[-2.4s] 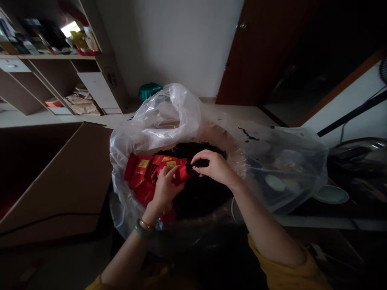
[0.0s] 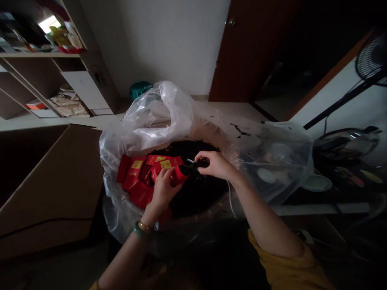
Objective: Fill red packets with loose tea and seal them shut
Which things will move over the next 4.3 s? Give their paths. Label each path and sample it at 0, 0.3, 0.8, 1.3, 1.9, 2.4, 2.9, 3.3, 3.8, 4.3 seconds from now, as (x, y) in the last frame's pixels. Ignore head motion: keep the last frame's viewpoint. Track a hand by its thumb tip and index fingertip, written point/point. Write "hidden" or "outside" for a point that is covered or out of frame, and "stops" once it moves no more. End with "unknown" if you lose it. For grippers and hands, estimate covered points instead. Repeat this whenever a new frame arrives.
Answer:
red tea packet: (178, 175) (177, 175) (176, 174) (175, 176) (177, 171) (171, 172) (174, 175) (178, 179) (175, 182) (173, 182)
handful of loose dark tea leaves: (203, 163) (189, 167) (183, 167) hidden hidden hidden hidden hidden hidden hidden
left hand: (180, 181)/(176, 169) (180, 181)/(176, 169) (179, 181)/(175, 167) (180, 182)/(173, 165) (180, 181)/(172, 168) (176, 177)/(168, 165) (182, 180)/(172, 166) (184, 180)/(180, 171) (182, 179)/(181, 175) (181, 180)/(179, 176)
right hand: (198, 169)/(194, 165) (185, 171)/(178, 162) (183, 170)/(173, 162) (177, 174)/(178, 175) (179, 167)/(184, 174) (189, 162)/(187, 161) (178, 172)/(179, 176) (179, 171)/(178, 168) (195, 170)/(193, 159) (195, 164)/(194, 154)

